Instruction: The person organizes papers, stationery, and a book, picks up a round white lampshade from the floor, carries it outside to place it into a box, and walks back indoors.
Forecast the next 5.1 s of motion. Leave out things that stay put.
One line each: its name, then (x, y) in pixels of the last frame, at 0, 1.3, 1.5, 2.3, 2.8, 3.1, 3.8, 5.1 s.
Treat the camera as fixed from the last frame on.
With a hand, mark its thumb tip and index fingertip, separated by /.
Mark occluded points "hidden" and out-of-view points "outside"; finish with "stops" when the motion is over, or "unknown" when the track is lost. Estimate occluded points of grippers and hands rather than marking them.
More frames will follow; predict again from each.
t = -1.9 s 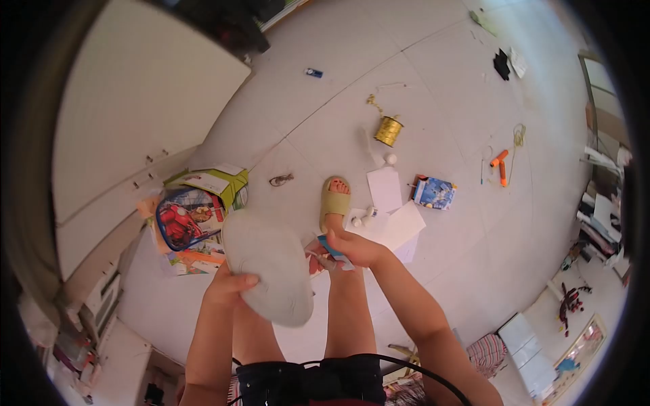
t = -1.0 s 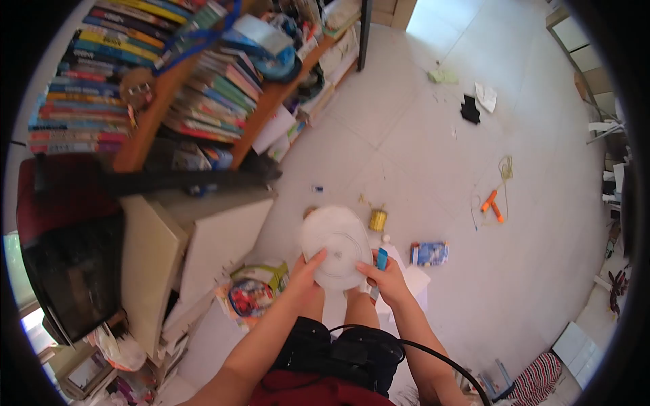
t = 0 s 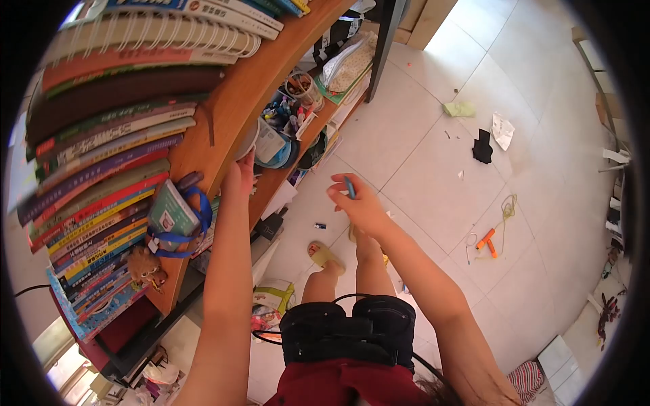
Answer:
blue and white flat packet: (350, 189) (209, 359) (215, 369) (463, 345) (520, 325) (502, 344) (421, 332) (403, 325)
white paper with red scribbles: (383, 285) (383, 285) (383, 285) (383, 285) (383, 285) (383, 285) (383, 285) (377, 309)
left hand: (225, 140)/(228, 133) (209, 352)/(217, 358) (209, 367)/(223, 368) (459, 347)/(470, 338) (517, 328)/(523, 319) (497, 348)/(505, 338) (420, 332)/(423, 331) (403, 323)/(406, 326)
right hand: (330, 189)/(333, 178) (200, 370)/(185, 339) (210, 367)/(193, 348) (333, 380)/(329, 371) (441, 396)/(437, 393) (420, 394)/(416, 391) (389, 320)/(384, 319) (372, 315)/(362, 318)

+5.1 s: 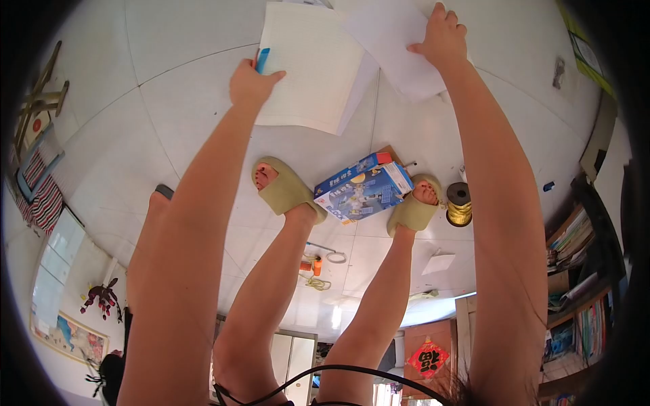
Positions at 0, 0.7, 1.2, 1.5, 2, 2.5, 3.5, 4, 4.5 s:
blue and white flat packet: (262, 61) (217, 159) (221, 209) (216, 250) (218, 261) (217, 278) hidden hidden hidden
stack of white paper sheets: (308, 69) (264, 138) (267, 187) (266, 228) (268, 237) (251, 227) hidden hidden hidden
white paper with red scribbles: (396, 43) (405, 31) (355, 198) (364, 225) (348, 223) (335, 270) outside hidden hidden
blue toy block box: (364, 187) (364, 187) (362, 176) (372, 187) (368, 189) (366, 205) outside hidden hidden
left hand: (278, 68)/(249, 65) (243, 153)/(233, 137) (244, 206)/(236, 188) (240, 248)/(231, 224) (247, 260)/(237, 242) (248, 275)/(240, 257) unknown
right hand: (417, 33)/(441, 9) (412, 56)/(421, 34) (397, 196)/(398, 188) (402, 232)/(400, 223) (392, 225)/(391, 223) (385, 276)/(387, 275) unknown

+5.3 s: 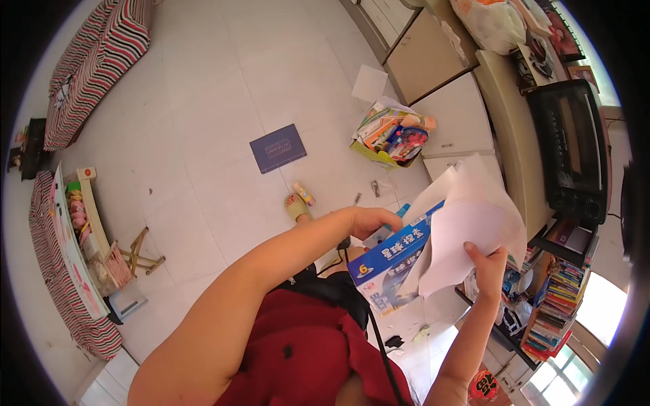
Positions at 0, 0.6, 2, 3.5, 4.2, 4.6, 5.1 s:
blue and white flat packet: (400, 213) hidden (358, 169) (372, 181) (305, 210) (303, 190) (277, 180)
orange flat packet: hidden hidden (354, 167) (367, 179) hidden hidden (271, 175)
stack of white paper sheets: (447, 193) (454, 145) (405, 111) (398, 114) stops
white paper with red scribbles: (467, 239) (443, 169) (402, 125) (424, 119) stops
blue toy block box: (398, 262) (385, 191) (374, 125) (388, 128) stops
left hand: (394, 232)/(404, 242) (415, 146)/(422, 160) (365, 168)/(359, 170) (373, 183)/(371, 181) (318, 222)/(310, 214) (306, 197)/(298, 196) (276, 198)/(282, 183)
right hand: (466, 244)/(474, 231) (455, 168)/(454, 160) (414, 122)/(424, 120) (355, 159)/(358, 158) (362, 226)/(344, 199) (342, 229)/(331, 194) (328, 213)/(313, 185)

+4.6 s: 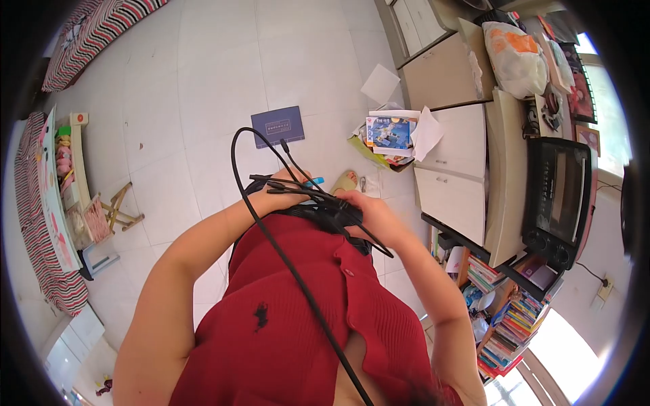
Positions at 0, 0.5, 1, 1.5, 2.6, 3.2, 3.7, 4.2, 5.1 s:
blue and white flat packet: (313, 183) (293, 170) (240, 123) (311, 185) (271, 187) (344, 187) (353, 227) (436, 300) (521, 289)
orange flat packet: hidden (288, 164) hidden hidden (272, 187) hidden hidden hidden hidden
dark blue Chinese copybooks: (277, 126) (277, 126) (277, 126) (277, 126) (276, 121) (367, 115) (450, 235) (467, 335) (480, 326)
left hand: (315, 190)/(307, 188) (290, 187)/(296, 173) (242, 127)/(237, 124) (322, 186)/(302, 190) (270, 183)/(271, 190) (344, 192)/(347, 194) (345, 236)/(343, 226) (438, 312)/(430, 308) (515, 297)/(507, 294)
right hand: (346, 227)/(342, 195) (334, 209)/(325, 182) (337, 207)/(328, 195) (346, 161)/(346, 160) (289, 128)/(289, 125) (395, 160)/(398, 140) (411, 299)/(417, 302) (438, 372)/(440, 373) (443, 365)/(444, 357)

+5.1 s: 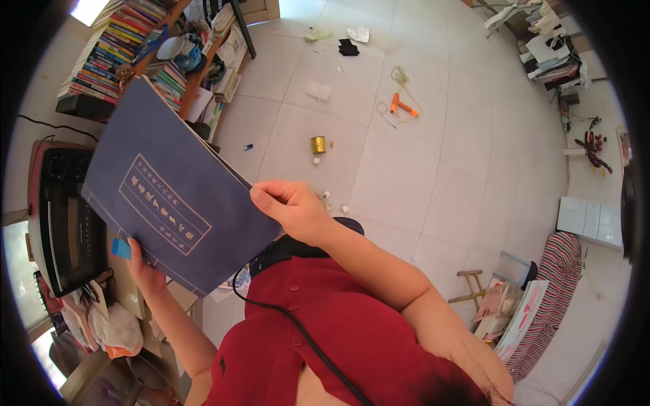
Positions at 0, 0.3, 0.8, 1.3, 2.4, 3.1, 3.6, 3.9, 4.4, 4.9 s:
blue and white flat packet: (122, 249) (139, 233) hidden hidden hidden (152, 78) (101, 30) (69, 38) (78, 78) (96, 46)
orange flat packet: hidden hidden hidden hidden hidden hidden hidden (70, 55) (83, 93) (107, 63)
dark blue Chinese copybooks: (173, 193) (176, 204) (143, 236) (153, 215) (202, 152) (220, 71) (155, 26) (114, 8) (94, 32) (96, 35)
left hand: (127, 236)/(135, 217) (144, 225)/(165, 205) (169, 207)/(178, 193) (172, 223)/(183, 207) (195, 157)/(211, 149) (183, 84)/(179, 83) (125, 35)/(128, 38) (78, 37)/(84, 38) (79, 86)/(82, 87) (99, 63)/(103, 56)
right hand: (250, 192)/(244, 201) (226, 219)/(210, 219) (190, 257)/(198, 252) (231, 206)/(213, 207) (315, 121)/(279, 129) (259, 64)/(257, 64) (188, 22)/(190, 18) outside (85, 49)/(89, 50) (119, 47)/(120, 50)

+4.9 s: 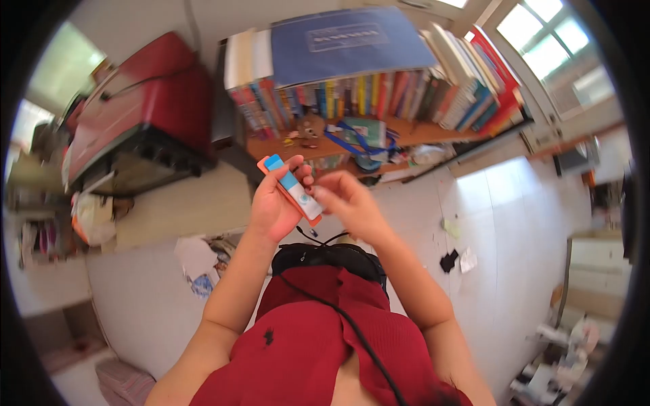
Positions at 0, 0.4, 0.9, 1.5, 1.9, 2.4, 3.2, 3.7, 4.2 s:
blue and white flat packet: (292, 187) (442, 239) (548, 285) (581, 247) (590, 227) (590, 242) hidden hidden hidden
orange flat packet: (286, 193) (407, 222) (523, 281) (563, 235) (579, 222) (595, 209) (605, 204) (609, 193) (612, 197)
left hand: (282, 165)/(298, 158) (427, 238)/(428, 244) (525, 232)/(524, 241) (565, 233)/(563, 235) (581, 217)/(579, 223) (596, 204)/(595, 209) (606, 199)/(605, 204) (610, 193)/(609, 196) (614, 197)/(613, 199)
right hand: (319, 189)/(319, 178) (413, 249)/(400, 261) (525, 296)/(514, 300) (564, 259)/(566, 256) (576, 240)/(581, 236) (588, 229)/(589, 229) (606, 205)/(604, 205) (609, 196)/(608, 195) (612, 199)/(611, 198)

